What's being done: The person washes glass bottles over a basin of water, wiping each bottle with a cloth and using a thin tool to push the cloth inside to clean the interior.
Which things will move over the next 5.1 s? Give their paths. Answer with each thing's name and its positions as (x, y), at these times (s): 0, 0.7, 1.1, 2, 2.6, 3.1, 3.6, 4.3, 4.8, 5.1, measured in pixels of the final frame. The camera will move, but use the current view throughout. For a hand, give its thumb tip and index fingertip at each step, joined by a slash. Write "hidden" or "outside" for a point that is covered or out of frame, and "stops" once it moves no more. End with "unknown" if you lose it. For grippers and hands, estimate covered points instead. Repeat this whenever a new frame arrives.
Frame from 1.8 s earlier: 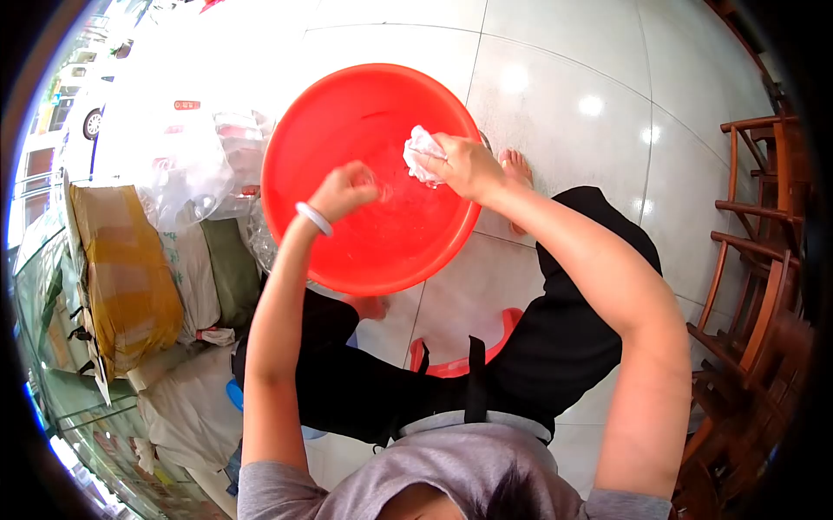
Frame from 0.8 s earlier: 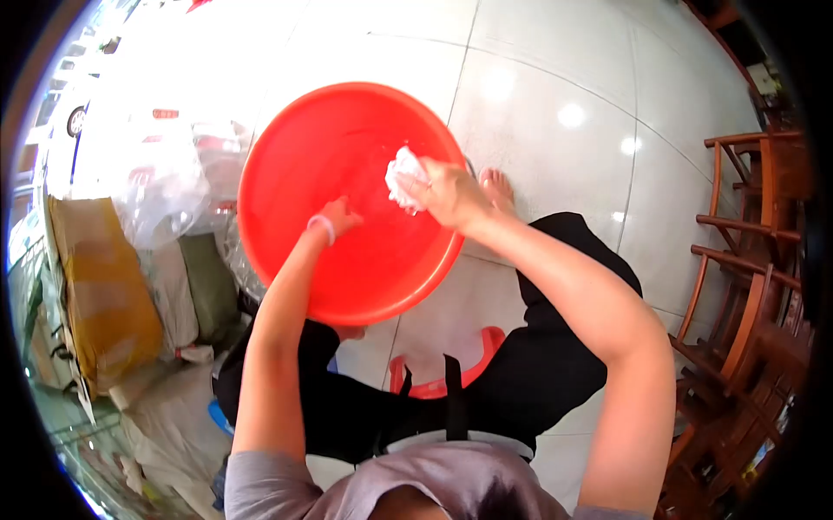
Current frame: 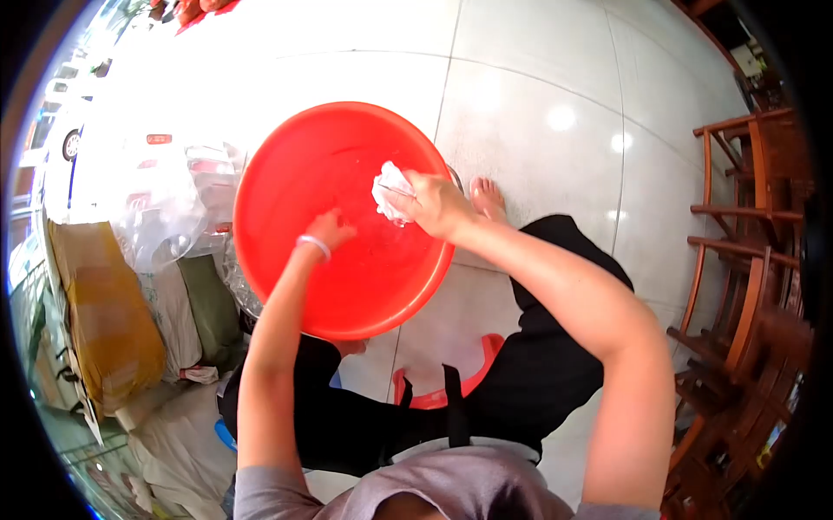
white cloth: (392, 192) (390, 190) (388, 190) (390, 191) (390, 196) (347, 241) (311, 243) (327, 282) (326, 289) (338, 285)
thin metal tool with brown handle: hidden hidden hidden hidden hidden (382, 227) (368, 225) (349, 224) (335, 232) (326, 238)
small clear glass bottle: hidden (334, 203) (317, 213) (246, 260) (247, 286) (260, 234) (283, 234) (287, 246) (292, 248) (307, 240)
left hand: (342, 225)/(338, 213) (339, 216)/(337, 212) (343, 242)/(337, 222) (234, 245)/(267, 283) (227, 267)/(265, 287) (244, 232)/(277, 243) (267, 234)/(308, 212) (259, 242)/(300, 246) (267, 238)/(312, 234) (278, 227)/(333, 233)
right hand: (387, 188)/(407, 181) (383, 192)/(405, 189) (380, 197)/(403, 193) (376, 190)/(396, 193) (376, 187)/(390, 201) (341, 191)/(350, 234) (297, 235)/(325, 215) (309, 172)/(318, 200) (295, 240)/(311, 219) (292, 252)/(305, 251)

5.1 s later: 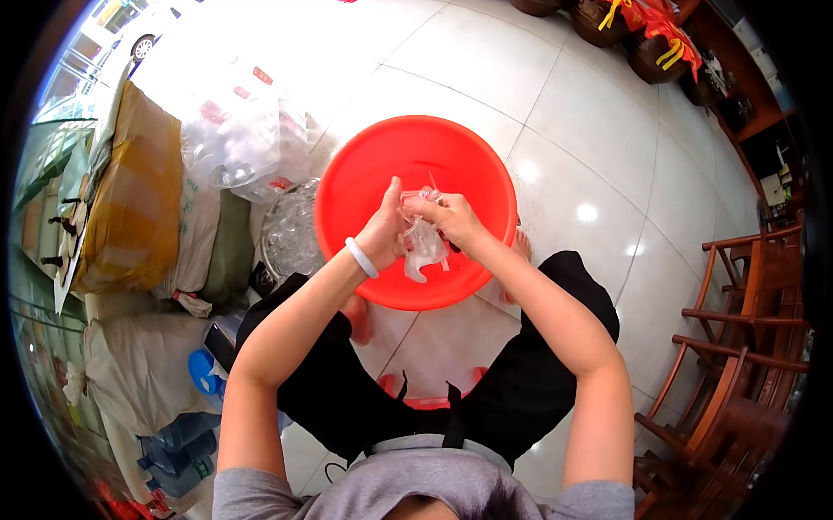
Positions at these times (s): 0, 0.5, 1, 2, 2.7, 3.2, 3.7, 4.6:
white cloth: (423, 247) (445, 227) (467, 220) (490, 214) (490, 221) (494, 226) stops
thin metal tool with brown handle: (439, 204) (483, 219) (492, 201) (504, 212) (499, 205) (501, 200) stops
small clear glass bottle: (419, 201) (467, 198) (478, 185) (503, 188) (494, 188) (493, 191) stops
small clear glass bottle: (415, 238) (429, 219) (449, 225) hidden hidden (426, 224) (421, 219) (413, 212)
left hand: (398, 183)/(436, 206) (426, 226)/(434, 204) (449, 242)/(452, 209) (400, 222)/(395, 212) (405, 253)/(403, 236) (431, 224)/(431, 218) (411, 230)/(410, 222) (418, 225)/(417, 217)
right hand: (413, 201)/(410, 210) (460, 195)/(454, 213) (468, 186)/(460, 197) (489, 193)/(489, 207) (483, 191)/(488, 200) (482, 193)/(490, 205) (476, 194)/(485, 209) (475, 199)/(485, 211)

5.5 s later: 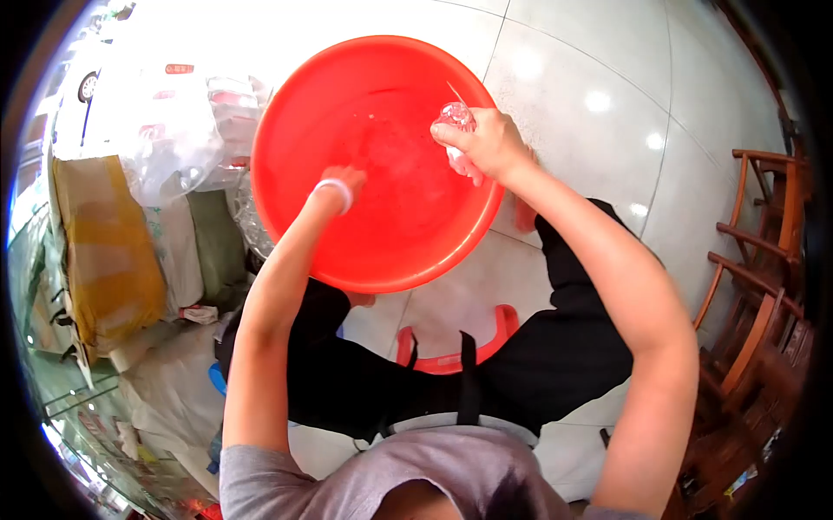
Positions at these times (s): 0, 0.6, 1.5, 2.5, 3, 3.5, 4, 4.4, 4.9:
white cloth: (463, 162) (453, 159) (353, 221) (314, 187) (331, 213) (328, 213) (330, 221) (337, 245) (353, 223)
thin metal tool with brown handle: (469, 127) (467, 122) (407, 192) (407, 187) (408, 184) (386, 213) (378, 220) (373, 228) (389, 218)
small clear glass bottle: (454, 120) (448, 117) (363, 162) (323, 227) (296, 241) (294, 232) (304, 215) (304, 202) (306, 203)
small clear glass bottle: (356, 158) (342, 157) (298, 207) (273, 203) (266, 191) (271, 195) (275, 203) (264, 196) (249, 192)
left hand: (354, 180)/(352, 171) (336, 135)/(350, 147) (271, 177)/(331, 209) (269, 194)/(306, 176) (264, 195)/(298, 181) (260, 185)/(300, 174) (255, 176)/(280, 188) (251, 176)/(273, 184) (269, 180)/(272, 173)
right hand: (436, 134)/(447, 141) (432, 127)/(453, 148) (343, 164)/(356, 187) (331, 252)/(326, 174) (400, 204)/(402, 184) (378, 225)/(370, 203) (370, 232)/(377, 227) (364, 236)/(381, 236) (380, 219)/(400, 222)

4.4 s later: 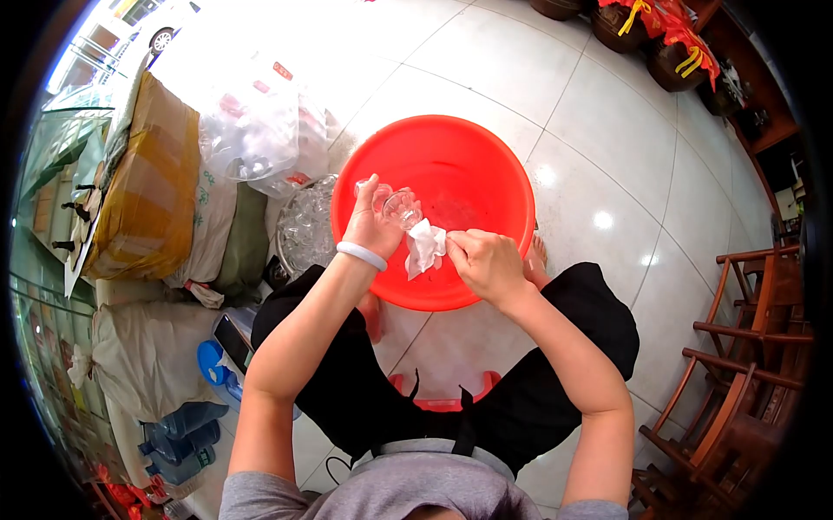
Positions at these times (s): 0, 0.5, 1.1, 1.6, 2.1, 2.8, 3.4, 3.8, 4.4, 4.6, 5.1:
white cloth: (424, 247) (443, 234) (436, 242) (435, 247) (433, 256) (430, 253) (443, 240) (442, 231) (433, 253) (430, 258) (444, 249)
thin metal tool with brown handle: (456, 242) (469, 237) (466, 244) (465, 246) (464, 251) (459, 251) (467, 245) (469, 243) (457, 259) (450, 263) (457, 257)
small clear glass bottle: (405, 212) (413, 211) (415, 211) (415, 214) (414, 219) (414, 218) (418, 217) (410, 211) (420, 226) (421, 228) (419, 237)
small clear glass bottle: (376, 196) (374, 186) (380, 187) (382, 184) (389, 179) (388, 183) (384, 181) (372, 184) (386, 194) (388, 197) (402, 196)
left hand: (373, 177)/(386, 190) (398, 183)/(394, 181) (404, 184)/(396, 184) (407, 185)/(397, 178) (412, 186)/(406, 179) (415, 191)/(403, 179) (407, 183)/(401, 180) (395, 180)/(389, 179) (414, 193)/(404, 192) (417, 198)/(405, 194) (432, 211)/(418, 201)
right hand: (450, 244)/(457, 250) (466, 235)/(472, 244) (460, 241)/(467, 249) (461, 242)/(468, 251) (460, 248)/(470, 258) (453, 250)/(459, 260) (461, 243)/(466, 255) (464, 241)/(465, 250) (450, 256)/(458, 266) (442, 255)/(440, 271) (452, 256)/(462, 264)

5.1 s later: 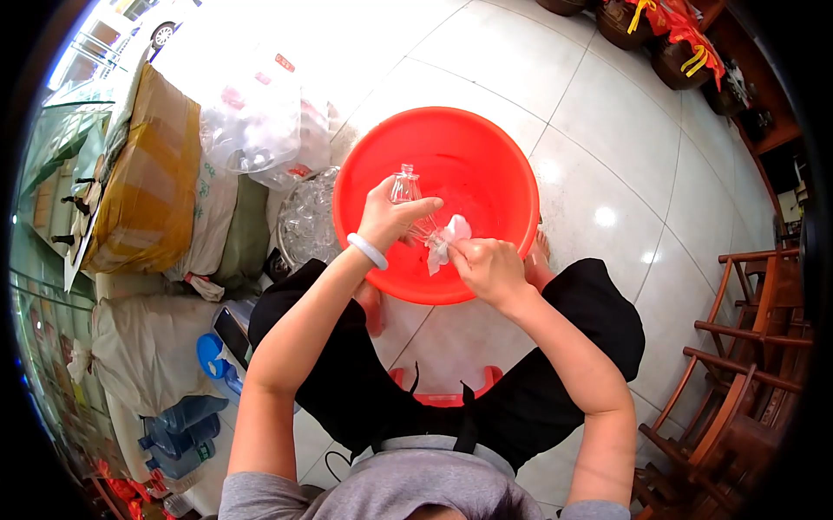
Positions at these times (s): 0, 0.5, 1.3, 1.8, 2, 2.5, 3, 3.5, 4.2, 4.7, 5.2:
white cloth: (446, 242) (452, 233) (439, 241) (431, 254) (428, 245) (419, 263) (422, 262) (424, 233) (458, 225) (446, 232) (432, 220)
thin metal tool with brown handle: (459, 250) (477, 239) (473, 241) (462, 258) (461, 274) (448, 264) (448, 259) (458, 236) (496, 223) (466, 213) (469, 226)
small clear glass bottle: (422, 229) (419, 222) (415, 221) (414, 230) (409, 226) (402, 237) (405, 236) (402, 222) (407, 215) (424, 231) (410, 221)
small clear glass bottle: (405, 187) (393, 191) (385, 188) (386, 195) (375, 189) (379, 197) (382, 198) (371, 193) (371, 188) (410, 193) (388, 184)
left hand: (435, 202)/(421, 192) (419, 192)/(409, 194) (415, 192)/(404, 191) (414, 203)/(404, 197) (406, 196)/(397, 190) (406, 207)/(397, 201) (407, 207)/(398, 201) (394, 190)/(389, 192) (393, 184)/(389, 186) (421, 194)/(427, 202) (408, 191)/(407, 192)
right hand: (455, 248)/(465, 257) (475, 241)/(472, 241) (477, 248)/(481, 252) (457, 257)/(457, 264) (446, 263)/(439, 276) (441, 262)/(440, 262) (447, 263)/(448, 261) (443, 234)/(445, 243) (481, 216)/(479, 232) (455, 214)/(451, 224) (471, 237)/(464, 216)

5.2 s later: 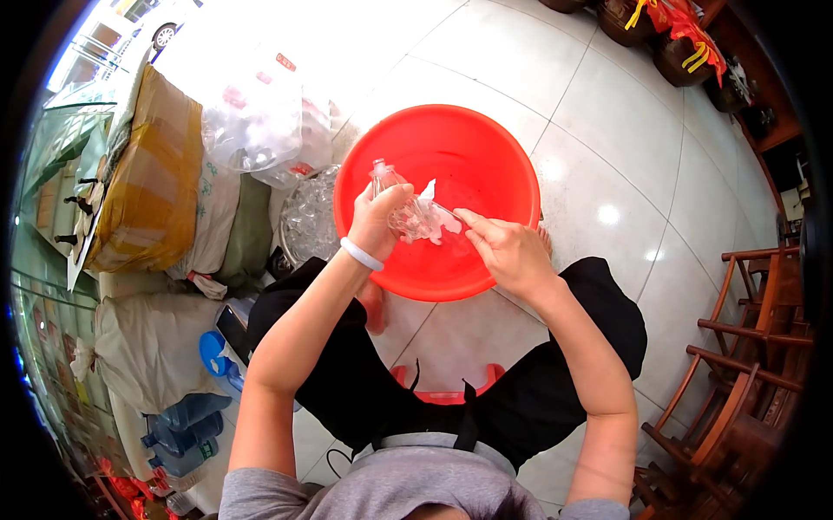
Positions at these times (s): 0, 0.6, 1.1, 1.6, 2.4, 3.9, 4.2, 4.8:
white cloth: (431, 216) (435, 218) (433, 209) (415, 227) (426, 231) (435, 244) (441, 266) (426, 246)
thin metal tool with brown handle: (469, 222) (466, 238) (457, 232) (448, 231) (454, 241) (463, 248) (456, 258) (458, 242)
small clear glass bottle: (409, 217) (420, 228) (404, 216) (392, 212) (406, 218) (416, 230) (421, 241) (398, 222)
small clear glass bottle: (387, 181) (396, 189) (386, 183) (371, 182) (374, 181) (390, 195) (398, 199) (367, 187)
left hand: (407, 187)/(406, 188) (421, 200)/(416, 192) (396, 181)/(409, 188) (384, 177)/(393, 184) (404, 189)/(397, 184) (417, 200)/(409, 200) (424, 203)/(414, 204) (392, 182)/(386, 189)
right hand: (471, 233)/(463, 212) (454, 238)/(449, 211) (448, 239)/(441, 206) (451, 245)/(435, 220) (460, 255)/(446, 231) (463, 254)/(468, 254) (447, 262)/(449, 261) (461, 248)/(462, 239)

